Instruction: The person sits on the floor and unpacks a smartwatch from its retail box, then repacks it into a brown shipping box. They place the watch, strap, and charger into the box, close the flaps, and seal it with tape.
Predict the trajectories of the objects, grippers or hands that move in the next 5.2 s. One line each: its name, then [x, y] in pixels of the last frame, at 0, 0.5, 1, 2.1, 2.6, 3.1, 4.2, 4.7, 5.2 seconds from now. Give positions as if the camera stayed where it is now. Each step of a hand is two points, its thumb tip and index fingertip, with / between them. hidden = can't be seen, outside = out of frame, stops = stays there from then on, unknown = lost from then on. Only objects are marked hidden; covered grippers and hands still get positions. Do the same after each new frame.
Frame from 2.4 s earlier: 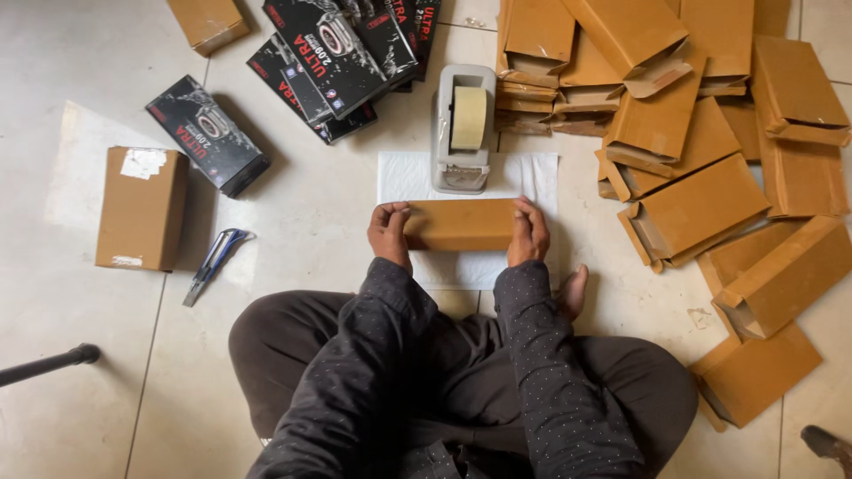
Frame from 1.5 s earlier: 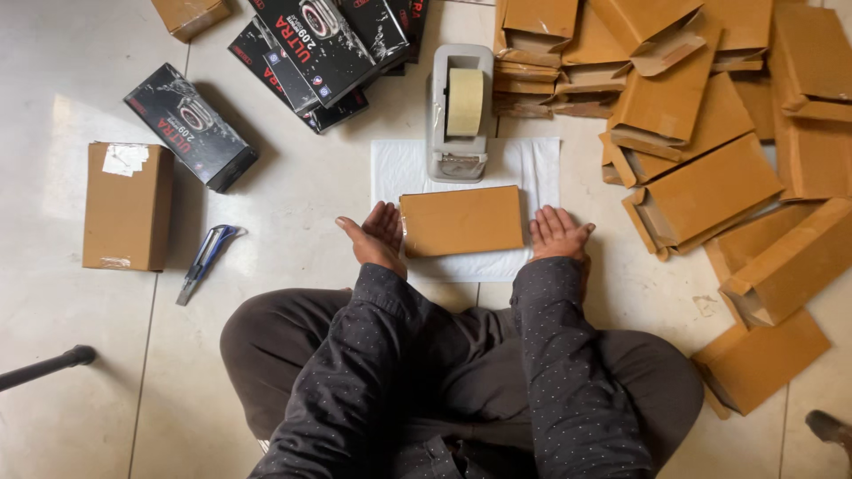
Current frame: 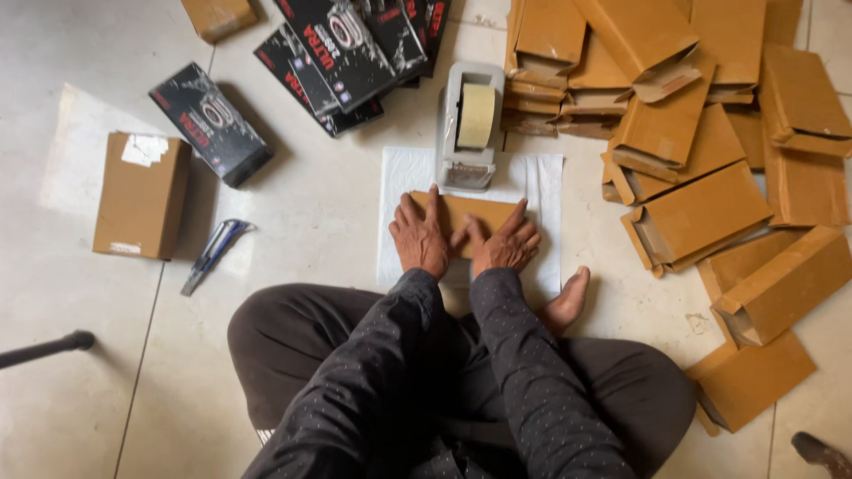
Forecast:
sealed brown cardboard box: [463, 225] [468, 228] [468, 222] [461, 251] [217, 92] outside [232, 7] stops
black ULTRA watch box lid: [339, 44] [339, 44] [339, 44] [339, 44] [339, 44] [339, 44] [360, 22] [449, 117] [524, 223]
left hand: [465, 228]/[430, 189] [433, 215]/[424, 194] [455, 204]/[425, 197] [412, 209]/[406, 216] [229, 156]/[253, 151] [250, 54]/[269, 57] [363, 78]/[376, 89] [416, 197]/[423, 202] [470, 231]/[471, 233]
right hand: [471, 224]/[525, 207] [482, 211]/[524, 201] [481, 200]/[520, 190] [515, 201]/[513, 211] [500, 244]/[495, 248] [491, 240]/[495, 239] [491, 243]/[496, 244] [494, 227]/[515, 195] [517, 238]/[507, 208]

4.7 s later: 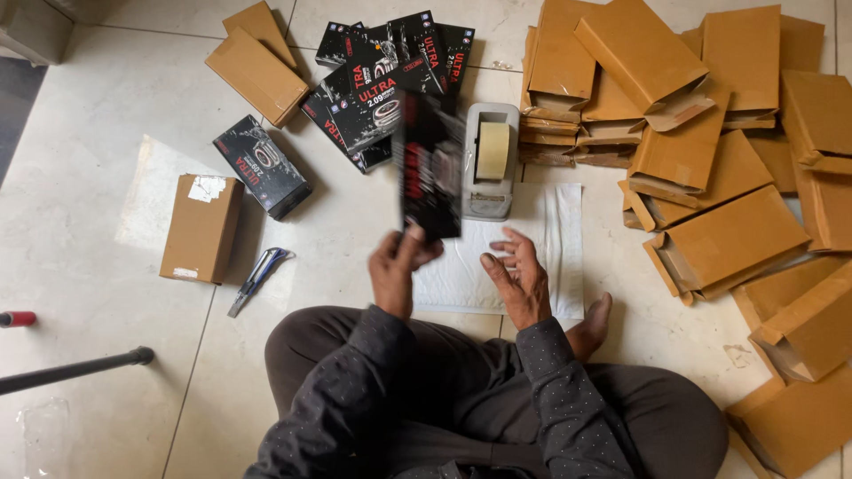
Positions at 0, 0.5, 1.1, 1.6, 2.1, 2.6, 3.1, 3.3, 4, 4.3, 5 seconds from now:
black ULTRA watch box lid: [430, 165] [504, 253] [462, 237] [464, 232] [466, 239] [459, 265] [457, 263] [452, 259] [407, 245] [389, 236] [380, 233]
white watch box tray: hidden [494, 253] [479, 247] [475, 239] [476, 248] [472, 274] [476, 270] [473, 275] [456, 267] stops
white paper leaflet: hidden hidden hidden hidden hidden hidden hidden [466, 268] [439, 257] [432, 263] hidden
left hand: [413, 234]/[422, 239] [462, 263]/[468, 267] [462, 255]/[455, 250] [466, 264]/[457, 244] [473, 267]/[462, 248] [469, 276]/[441, 246] [471, 271]/[438, 247] [459, 266]/[432, 244] [417, 238]/[397, 228] [389, 226]/[377, 221] [383, 227]/[380, 226]
right hand: [485, 260]/[507, 231] [507, 269]/[500, 243] [491, 264]/[498, 251] [470, 275]/[479, 249] [477, 278]/[480, 248] [480, 292]/[463, 278] [486, 287]/[468, 276] [492, 282]/[468, 277] [465, 273]/[459, 265] [466, 277]/[460, 267] [479, 240]/[474, 220]

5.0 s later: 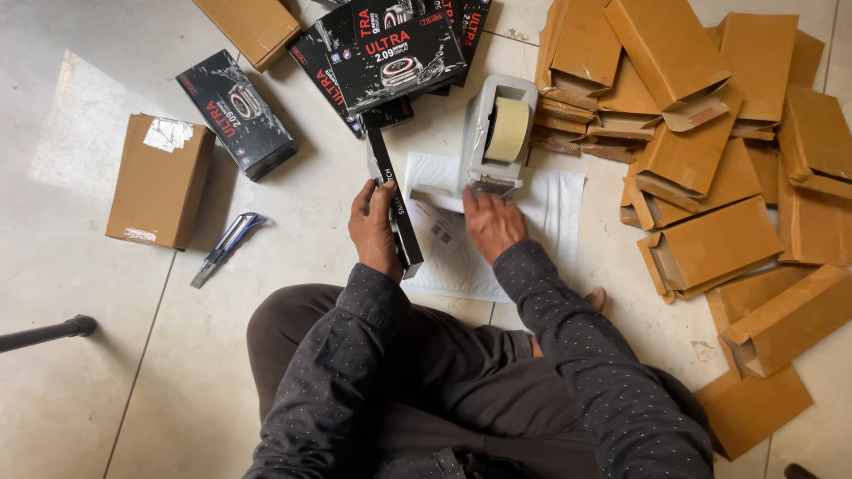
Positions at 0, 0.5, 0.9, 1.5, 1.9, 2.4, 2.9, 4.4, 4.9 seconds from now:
black ULTRA watch box lid: [393, 200] [395, 201] [378, 209] [413, 248] stops
white watch box tray: [450, 233] [462, 228] [515, 231] [480, 264] [389, 157] [422, 180] [426, 179] [439, 183] [442, 183]
smartwatch body: hidden hidden [497, 256] [499, 258] [500, 259] [501, 255] [541, 226] [585, 259] [597, 265]
left hand: [387, 190]/[375, 185] [389, 188]/[375, 183] [414, 208]/[361, 177] [481, 253]/[463, 240] [375, 159]/[371, 156] [413, 166]/[412, 173] [416, 164]/[417, 172] [427, 165]/[425, 180] [430, 164]/[430, 177]
right hand: [478, 209]/[474, 186] [470, 262]/[470, 202] [516, 256]/[518, 214] [556, 235]/[538, 242] [496, 265]/[521, 252] [491, 259]/[495, 247] [554, 230]/[541, 206] [637, 208]/[563, 173] [659, 211]/[571, 167]

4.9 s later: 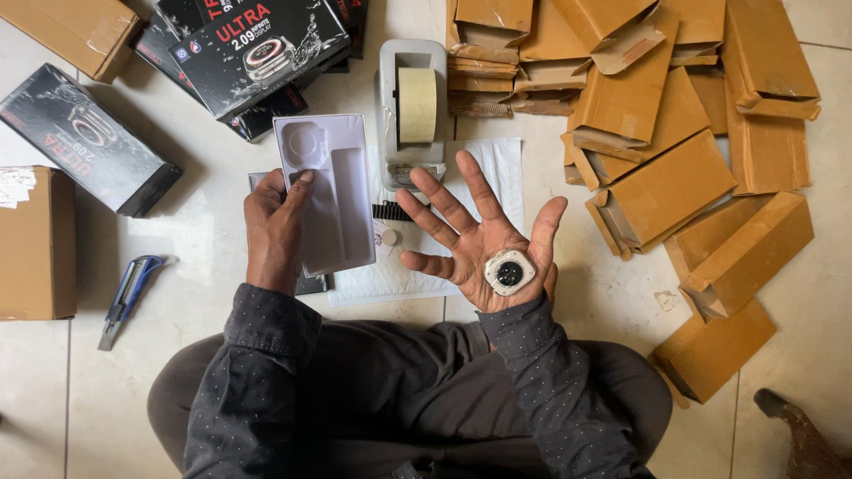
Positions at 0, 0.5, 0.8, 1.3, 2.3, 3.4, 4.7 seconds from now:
white watch box tray: [328, 193] [327, 192] [328, 191] [336, 199] [352, 210] [355, 213] [360, 218]
smartwatch body: [509, 273] [459, 238] [471, 228] [485, 228] [419, 232] [441, 227] [410, 235]
left hand: [307, 173]/[312, 188] [305, 174]/[311, 191] [308, 173]/[313, 189] [312, 179]/[315, 186] [331, 188]/[340, 197] [332, 186]/[342, 198] [343, 192]/[349, 206]
right hand: [571, 200]/[464, 159] [512, 192]/[445, 212] [531, 188]/[459, 198] [507, 189]/[483, 208] [484, 188]/[415, 203] [506, 193]/[416, 198] [476, 209]/[401, 215]

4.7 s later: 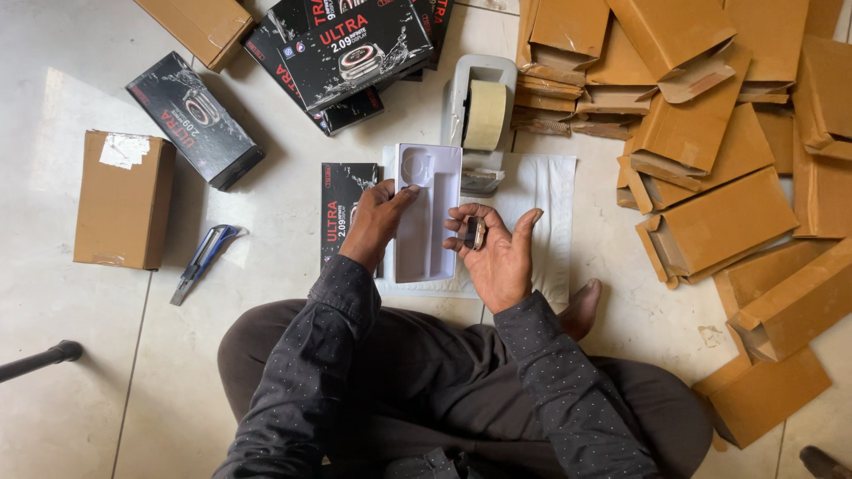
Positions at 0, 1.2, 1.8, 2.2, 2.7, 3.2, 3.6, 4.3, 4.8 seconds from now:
white watch box tray: [426, 213] [427, 217] [439, 232] [466, 271] [462, 259] [470, 257] [473, 253] [435, 221] [363, 182]
smartwatch body: [473, 233] [494, 233] [498, 222] [475, 227] [464, 213] [467, 208] [469, 201] [426, 167] [334, 134]
left hand: [415, 187]/[417, 201] [415, 191]/[420, 201] [425, 209]/[427, 218] [455, 243]/[461, 244] [451, 236]/[461, 231] [454, 235]/[462, 224] [455, 238]/[466, 218] [412, 200]/[417, 187] [334, 175]/[342, 165]
right hand: [541, 214]/[465, 214] [553, 209]/[491, 212] [550, 205]/[496, 195] [500, 214]/[480, 201] [471, 237]/[492, 201] [463, 234]/[495, 213] [469, 228]/[483, 227] [518, 209]/[523, 204] [461, 238]/[460, 230]

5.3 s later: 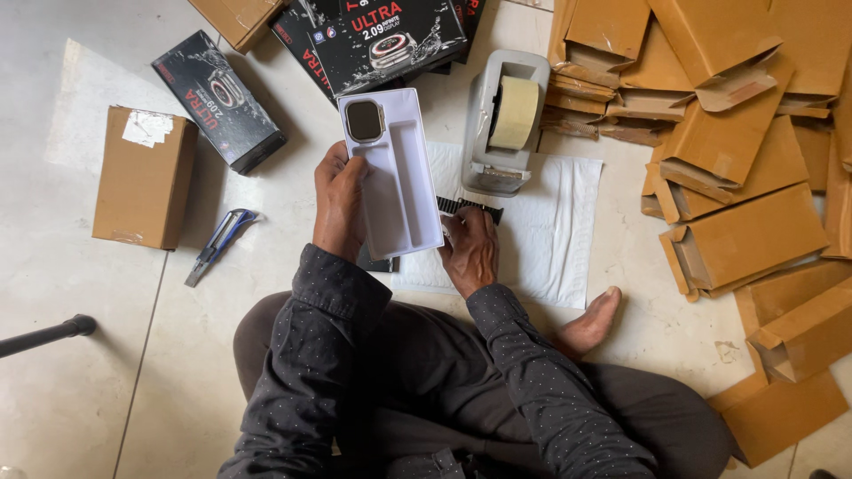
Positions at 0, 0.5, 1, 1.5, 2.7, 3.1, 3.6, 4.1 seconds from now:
white watch box tray: [391, 173] [391, 173] [396, 175] [399, 177] [483, 212] [473, 210] [339, 148] [371, 158]
smartwatch body: [363, 121] [364, 120] [370, 120] [372, 122] [458, 165] [445, 160] [286, 120] [322, 121]
black ribbed watch strap: [466, 208] [466, 208] [466, 208] [466, 208] [466, 208] [466, 208] [466, 208] [423, 247]
white charger with cable: [447, 236] [449, 234] [470, 218] [470, 225] [465, 222] [461, 224] [347, 170] [373, 179]
left hand: [361, 163]/[371, 151] [362, 165]/[372, 148] [367, 164]/[379, 149] [369, 166]/[381, 149] [450, 194]/[460, 202] [433, 184]/[449, 193] [287, 143]/[307, 138] [319, 144]/[340, 140]
right hand: [445, 236]/[447, 218] [447, 232]/[449, 214] [479, 232]/[478, 227] [479, 241]/[493, 238] [472, 246]/[490, 229] [496, 228]/[510, 230] [510, 213]/[513, 204] [507, 233]/[495, 214]

